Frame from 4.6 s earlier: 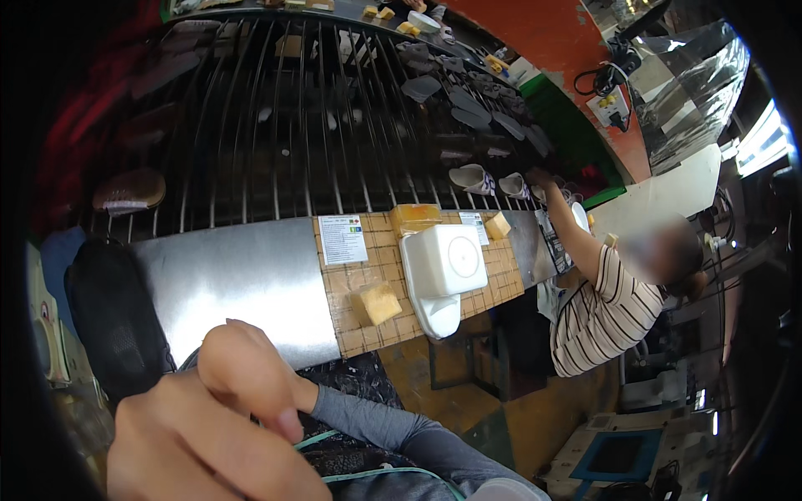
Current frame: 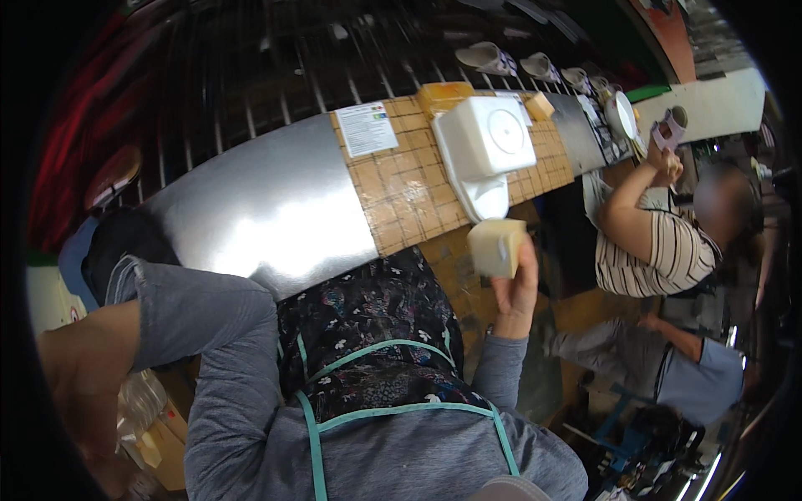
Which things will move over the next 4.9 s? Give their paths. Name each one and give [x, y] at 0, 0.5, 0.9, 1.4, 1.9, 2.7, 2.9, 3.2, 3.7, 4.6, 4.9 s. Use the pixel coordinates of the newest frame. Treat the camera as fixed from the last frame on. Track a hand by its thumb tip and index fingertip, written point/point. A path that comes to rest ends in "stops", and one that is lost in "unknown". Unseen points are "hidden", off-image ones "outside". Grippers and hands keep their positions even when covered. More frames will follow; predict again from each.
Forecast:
yellow sponge block: [496, 248] [493, 236] [501, 232] [460, 246] [520, 269] [510, 227] [499, 242] [507, 234] [441, 224] [380, 199] [409, 181]
pink two-strap sandal with blue buckles: [486, 58] [486, 58] [486, 58] [486, 58] [498, 63] [426, 54] [337, 192] [304, 182] [385, 214] [349, 238] [366, 226]
right hand: [518, 244]/[507, 222] [479, 252]/[501, 243] [513, 244]/[508, 236] [471, 260]/[472, 251] [534, 278]/[526, 259] [516, 235]/[522, 225] [493, 251]/[515, 243] [500, 251]/[517, 230] [448, 255]/[476, 216] [410, 233]/[399, 191] [432, 220]/[432, 174]

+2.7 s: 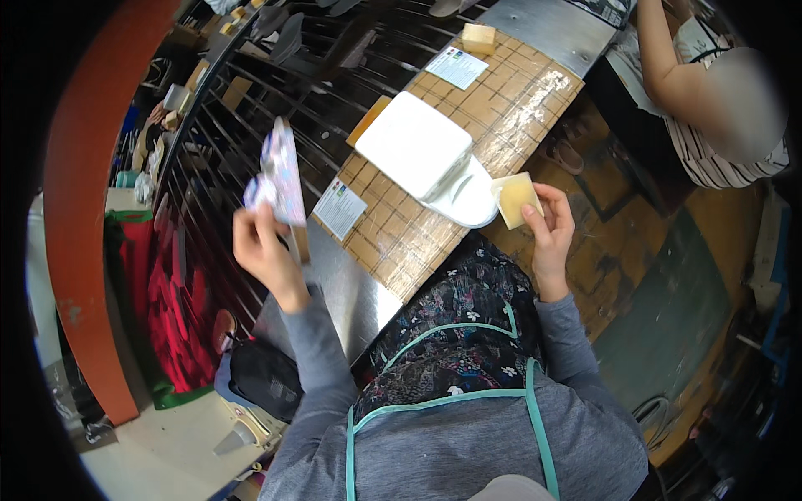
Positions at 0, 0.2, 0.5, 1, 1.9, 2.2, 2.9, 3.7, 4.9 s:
yellow sponge block: [518, 200] [503, 229] [499, 222] [382, 287] [331, 297] [336, 279] [353, 303] [327, 305] [443, 248]
pink two-strap sandal with blue buckles: [281, 185] [325, 289] [321, 277] [363, 283] [344, 316] [348, 305] [316, 270] [261, 284] [265, 281]
left hand: [264, 205]/[270, 214] [328, 286]/[330, 295] [353, 269]/[325, 255] [331, 286]/[358, 256] [320, 314]/[340, 286] [324, 305]/[344, 274] [293, 276]/[321, 239] [264, 308]/[270, 268] [249, 305]/[252, 272]
right hand: [526, 207]/[534, 187] [503, 241]/[521, 222] [507, 239]/[504, 217] [408, 302]/[392, 277] [366, 303]/[326, 297] [372, 290]/[333, 278] [388, 301]/[346, 304] [359, 320]/[327, 302] [460, 262]/[449, 237]

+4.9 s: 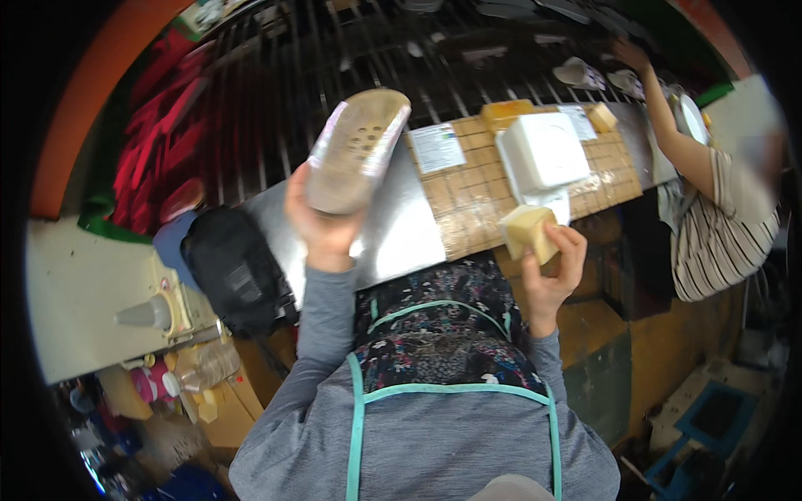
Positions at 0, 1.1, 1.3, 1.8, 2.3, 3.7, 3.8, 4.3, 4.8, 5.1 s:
yellow sponge block: [529, 233] [444, 281] [445, 214] [444, 207] [448, 236] [450, 227] [434, 236] [423, 175] [425, 249] [414, 257]
pink two-strap sandal with blue buckles: [357, 150] [420, 222] [419, 241] [416, 234] [432, 182] [328, 183] [331, 184] [393, 201] [320, 171] [333, 167]
left hand: [296, 166]/[327, 137] [395, 160]/[428, 166] [398, 171]/[428, 178] [402, 160]/[428, 176] [409, 114]/[433, 131] [258, 162]/[314, 121] [257, 162]/[310, 121] [338, 138]/[375, 127] [249, 156]/[280, 126] [259, 150]/[291, 125]
right hand: [531, 251]/[545, 226] [470, 284]/[458, 257] [465, 238]/[459, 212] [467, 232]/[455, 203] [466, 258]/[456, 234] [437, 241]/[463, 219] [428, 252]/[453, 230] [426, 207]/[438, 167] [421, 275]/[429, 246] [417, 282]/[420, 259]

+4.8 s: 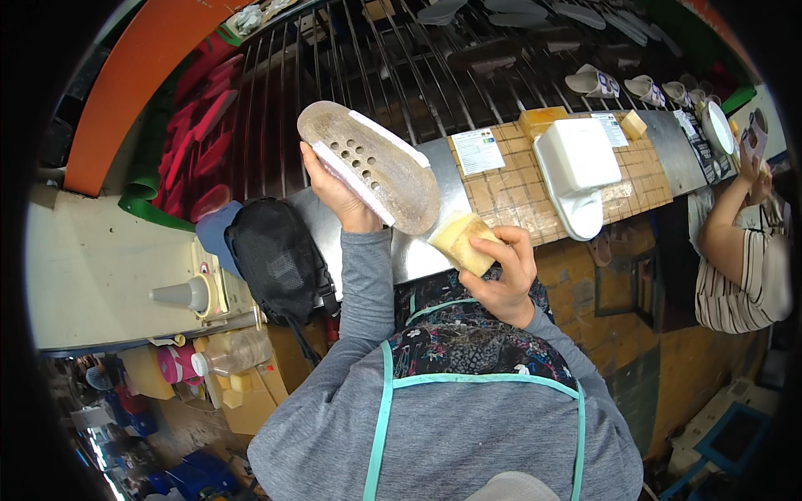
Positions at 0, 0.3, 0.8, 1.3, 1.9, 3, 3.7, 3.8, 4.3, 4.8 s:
yellow sponge block: [466, 243] [455, 250] [506, 165] [510, 229] [506, 241] [511, 243] [601, 239] [598, 233] [569, 218] [501, 221]
pink two-strap sandal with blue buckles: [368, 167] [381, 164] [474, 218] [422, 128] [493, 97] [489, 102] stops
pink two-strap sandal with blue buckles: [591, 83] [591, 83] [591, 83] [591, 83] [591, 83] [575, 64] [447, 192] [445, 187] [495, 223] [467, 231]
left hand: [301, 149]/[331, 123] [311, 144]/[341, 124] [455, 153]/[473, 176] [364, 107]/[390, 100] [481, 113]/[472, 117] [544, 40]/[560, 60] [466, 219]/[460, 198] [465, 208]/[454, 177] [452, 198]/[490, 197] [420, 214]/[466, 204]
right hand: [461, 269]/[470, 239] [457, 275]/[461, 251] [499, 191]/[514, 161] [528, 235]/[517, 202] [524, 249]/[512, 223] [531, 253]/[513, 223] [599, 251]/[609, 234] [598, 246]/[606, 229] [585, 233]/[582, 205] [511, 252]/[521, 219]

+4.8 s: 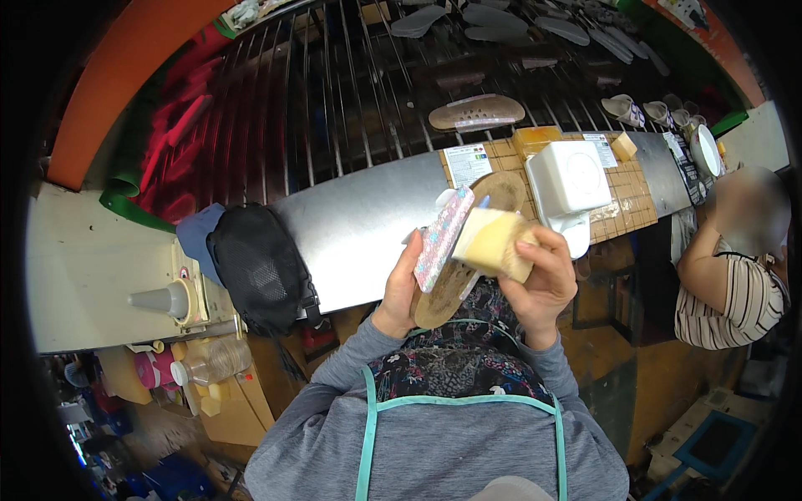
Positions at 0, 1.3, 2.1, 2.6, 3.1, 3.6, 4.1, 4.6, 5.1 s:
yellow sponge block: [495, 243] [468, 265] [428, 262] [438, 247] [474, 268] [580, 258] [476, 268] [452, 226] [439, 245]
pink two-strap sandal with blue buckles: [459, 250] [471, 186] [378, 169] [379, 170] [406, 157] [405, 193] [453, 225] [424, 250] [418, 224]
left hand: [411, 230]/[457, 222] [414, 175]/[463, 164] [334, 192]/[371, 162] [331, 188]/[366, 157] [359, 165]/[390, 141] [302, 195]/[339, 165] [420, 165]/[460, 170] [407, 178]/[435, 190] [397, 160]/[422, 175]
right hand: [502, 273]/[516, 243] [479, 290]/[484, 262] [428, 282]/[443, 256] [436, 274]/[447, 251] [469, 289]/[479, 263] [581, 272]/[590, 256] [487, 295]/[487, 266] [467, 249]/[462, 227] [460, 266]/[445, 245]

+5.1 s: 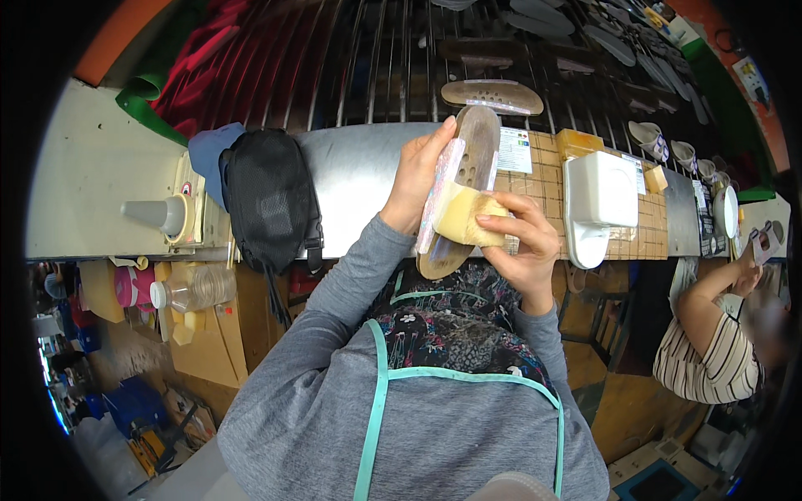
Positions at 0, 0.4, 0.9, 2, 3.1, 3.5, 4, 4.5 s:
yellow sponge block: [471, 215] [465, 233] [478, 197] [476, 220] [529, 208] [500, 228] [518, 213] [515, 212]
pink two-strap sandal with blue buckles: [460, 188] [458, 141] [432, 132] [406, 153] [500, 228] [459, 75] [545, 73] [558, 96]
left hand: [449, 120]/[469, 142] [424, 71]/[448, 95] [378, 74]/[412, 99] [347, 100]/[404, 91] [490, 152]/[497, 185] [402, 23]/[438, 27] [524, 59]/[522, 61] [452, 115]/[443, 115]
right hand: [485, 242]/[479, 217] [477, 257]/[474, 231] [482, 223]/[498, 197] [463, 241]/[490, 225] [506, 228]/[544, 212] [492, 237]/[510, 220] [533, 225]/[528, 198] [531, 224]/[526, 195]

